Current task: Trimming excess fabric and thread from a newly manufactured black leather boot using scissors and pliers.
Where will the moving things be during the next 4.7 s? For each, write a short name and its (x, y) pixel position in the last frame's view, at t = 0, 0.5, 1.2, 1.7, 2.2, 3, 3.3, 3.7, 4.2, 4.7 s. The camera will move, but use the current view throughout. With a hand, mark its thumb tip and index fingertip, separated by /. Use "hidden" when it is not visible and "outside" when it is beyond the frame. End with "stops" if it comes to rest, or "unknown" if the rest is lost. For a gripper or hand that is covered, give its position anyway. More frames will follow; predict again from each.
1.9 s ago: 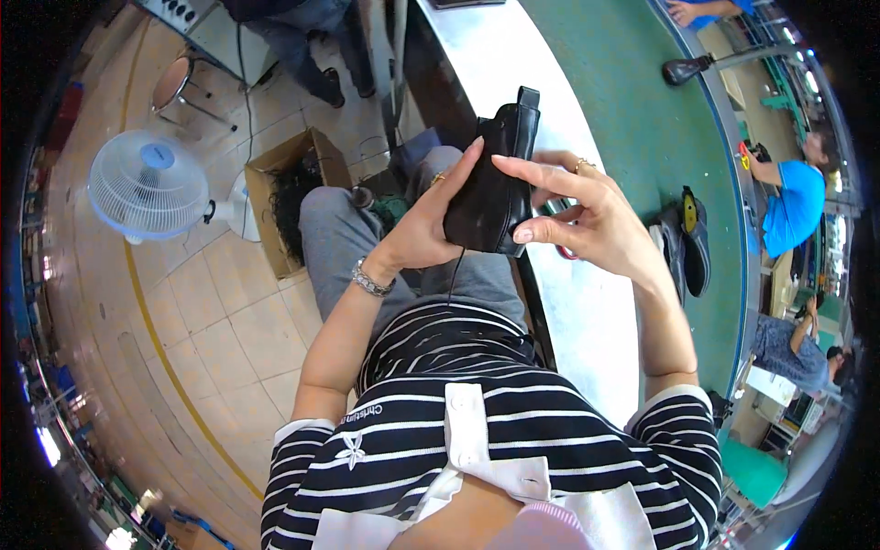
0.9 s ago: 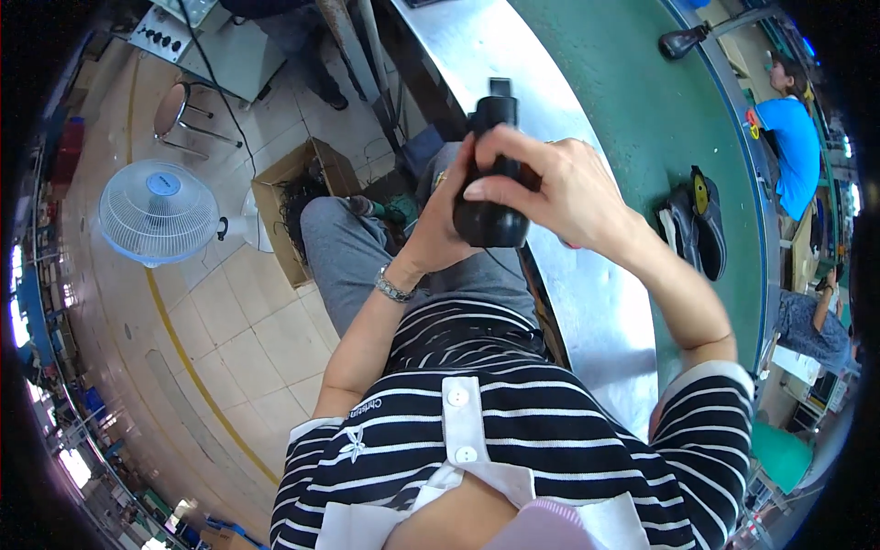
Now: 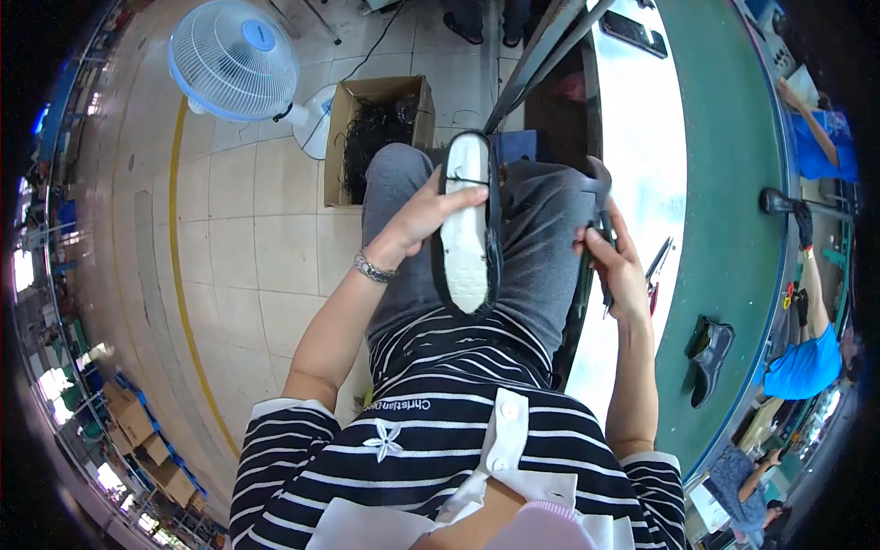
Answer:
black leather ankle boot: (467, 224) (496, 237) (502, 239) (501, 234) (499, 229) (480, 231) (481, 224) (447, 227) (426, 225) (475, 228)
green-handled lasting pliers: (601, 220) (517, 198) (521, 187) (494, 141) (504, 123) (478, 152) (629, 167) (631, 213) stops
red-handled scissors: (655, 275) (655, 275) (655, 275) (655, 275) (655, 275) (655, 275) (655, 275) (654, 291) (636, 286) (508, 283)
left hand: (488, 193)/(477, 175) (468, 150)/(476, 136) (472, 147)/(475, 136) (469, 155)/(472, 137) (475, 153)/(477, 133) (471, 175)/(470, 138) (480, 152)/(486, 129) (466, 147)/(479, 139) (434, 179)/(436, 148) (452, 182)/(450, 158)
right hand: (592, 231)/(602, 199) (513, 198)/(515, 168) (532, 213)/(520, 164) (522, 174)/(499, 111) (509, 168)/(510, 97) (504, 176)/(483, 119) (608, 182)/(640, 158) (633, 263)/(655, 255) (608, 298)/(619, 294) (536, 305)/(489, 311)

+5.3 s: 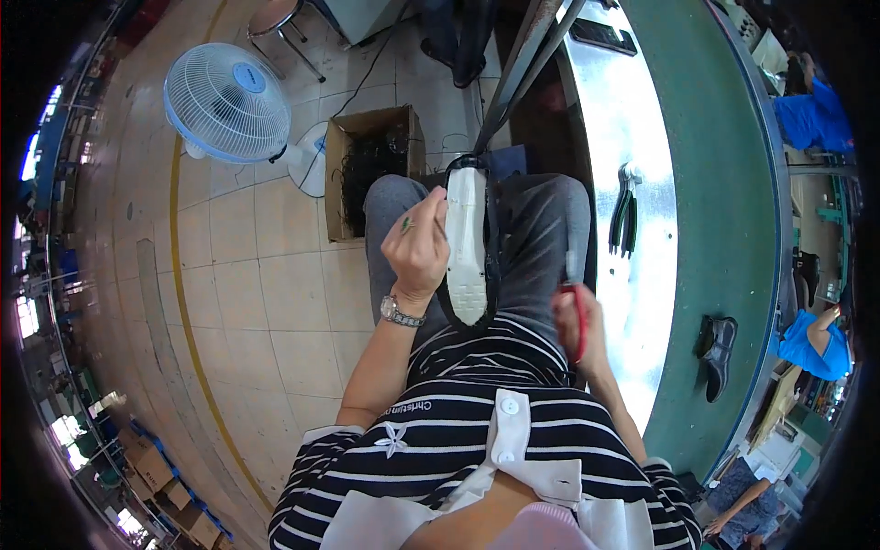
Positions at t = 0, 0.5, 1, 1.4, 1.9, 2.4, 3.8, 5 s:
black leather ankle boot: (469, 243) (468, 241) (493, 244) (523, 173) (515, 177) (520, 179) (529, 177) (532, 170)
green-handled lasting pliers: (624, 209) (624, 209) (628, 192) (636, 229) (594, 213) (583, 191) (563, 163) (516, 160)
red-handled scissors: (573, 296) (646, 301) stops
left hand: (439, 205)/(436, 188) (332, 165)/(314, 138) (514, 234)/(521, 199) (559, 153)/(554, 141) (537, 213)/(533, 150) (536, 211)/(543, 164) (544, 203)/(546, 167) (489, 205)/(489, 156)
right hand: (557, 292)/(557, 311) (643, 306)/(658, 302) (609, 201)/(636, 192) (626, 222)/(622, 213) (576, 208)/(566, 180) (593, 211)/(591, 166) (575, 192)/(574, 142) (529, 189)/(529, 137)

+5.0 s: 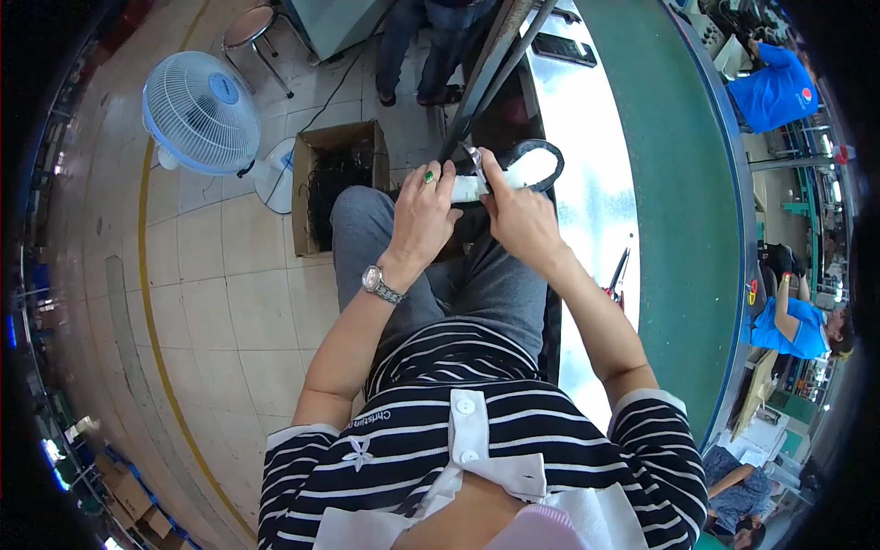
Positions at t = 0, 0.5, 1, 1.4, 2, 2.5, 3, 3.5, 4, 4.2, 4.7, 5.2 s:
black leather ankle boot: (492, 179) (485, 202) (422, 232) (461, 241) stops
green-handled lasting pliers: (477, 165) (528, 145) (473, 251) (425, 254) (453, 255) (409, 185) (423, 224) (422, 238) (412, 259) (400, 260) (412, 295) (403, 278)
left hand: (451, 212)/(451, 164) (450, 224)/(446, 150) (384, 223)/(382, 225) (420, 264)/(411, 266) (428, 219)/(435, 198) (432, 224)/(428, 197) (439, 244)/(426, 205) (406, 251)/(425, 221) (437, 268)/(416, 224) (441, 288)/(416, 229) (451, 313)/(425, 241) (450, 315)/(421, 234)
right hand: (490, 194)/(489, 144) (534, 180)/(535, 139) (483, 274)/(479, 238) (471, 276)/(437, 238) (486, 273)/(449, 234) (452, 204)/(413, 159) (469, 236)/(428, 202) (460, 255)/(425, 215) (459, 271)/(413, 237) (453, 274)/(404, 240) (477, 304)/(413, 281) (459, 298)/(409, 271)

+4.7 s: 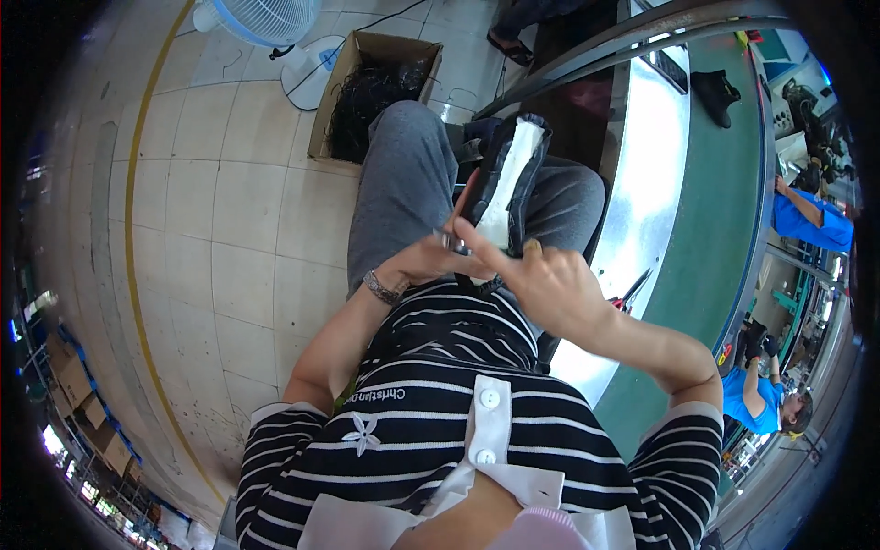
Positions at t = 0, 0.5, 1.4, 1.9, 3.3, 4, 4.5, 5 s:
black leather ankle boot: (500, 197) (496, 198) (502, 191) (533, 194) (688, 301) stops
black leather ankle boot: (715, 96) (715, 96) (715, 96) (715, 96) (714, 107) (686, 253) (545, 193) (690, 227)
green-handled lasting pliers: (461, 245) (466, 225) (626, 236) (638, 280) stops
piece of black cord: hidden hidden hidden hidden hidden (626, 294) (628, 283) (630, 271)
left hand: (481, 273)/(474, 187) (481, 275)/(477, 179) (504, 271)/(510, 140) (558, 264)/(565, 217) (546, 270)/(539, 274) (607, 288)/(656, 204) (517, 269)/(520, 158) (625, 268)/(680, 181)
right hand: (518, 275)/(462, 229) (504, 264)/(470, 219) (607, 255)/(622, 232) (546, 298)/(595, 234) (700, 83)/(708, 91) (742, 229)/(726, 235) (628, 223)/(639, 213) (693, 269)/(717, 226)

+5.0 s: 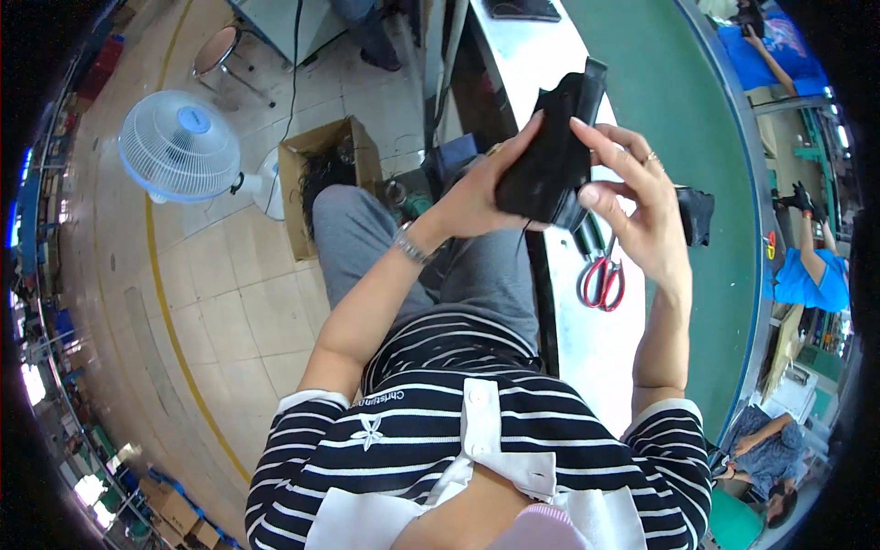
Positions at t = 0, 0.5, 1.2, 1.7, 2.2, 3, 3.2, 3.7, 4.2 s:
black leather ankle boot: (553, 154) (618, 138) (615, 135) (599, 142) (594, 149) (371, 247) (392, 243) stops
green-handled lasting pliers: (588, 236) (588, 236) (588, 236) (588, 236) (588, 236) (572, 193) (564, 207) (419, 197) (422, 194)
piece of black cord: (523, 238) hidden hidden hidden hidden (356, 232) (390, 209) (405, 200) (408, 202)
left hand: (543, 233)/(538, 114) (572, 222)/(600, 137) (576, 206)/(588, 147) (570, 201)/(575, 143) (566, 207)/(582, 114) (335, 218)/(359, 215) (379, 190)/(397, 200) (382, 173)/(384, 152) (386, 175)/(389, 156)
right hand: (578, 196)/(577, 131) (619, 176)/(614, 128) (603, 186)/(608, 151) (576, 165)/(590, 143) (631, 174)/(620, 143) (571, 215)/(582, 193) (563, 206)/(567, 195) (421, 203)/(421, 172) (439, 209)/(428, 166)

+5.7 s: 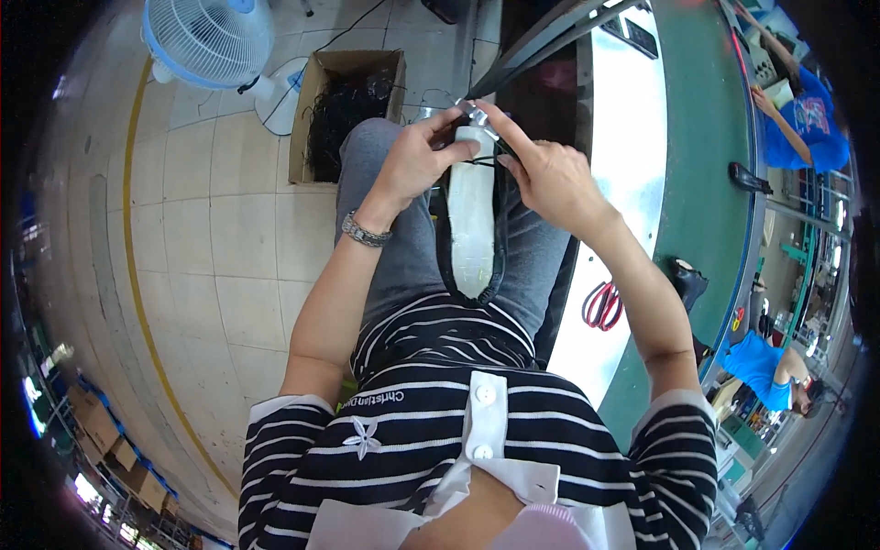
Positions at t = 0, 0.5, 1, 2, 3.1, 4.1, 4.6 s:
black leather ankle boot: (472, 213) (468, 209) (466, 208) (464, 213) (514, 183) (536, 155) (534, 150)
green-handled lasting pliers: (488, 131) (608, 209) (606, 217) (606, 217) (617, 214) (593, 189) (598, 151)
red-handled scissors: (604, 301) (604, 301) (604, 287) (607, 270) (632, 290) stops
left hand: (475, 152)/(469, 112) (468, 145)/(472, 104) (460, 142)/(446, 104) (453, 168)/(455, 157) (554, 208)/(563, 170) (532, 187)/(557, 137) (537, 180)/(560, 141)
right hand: (513, 163)/(495, 107) (596, 230)/(624, 210) (597, 302)/(594, 295) (584, 270)/(598, 271) (617, 206)/(620, 194) (574, 212)/(584, 173) (585, 178)/(603, 134)

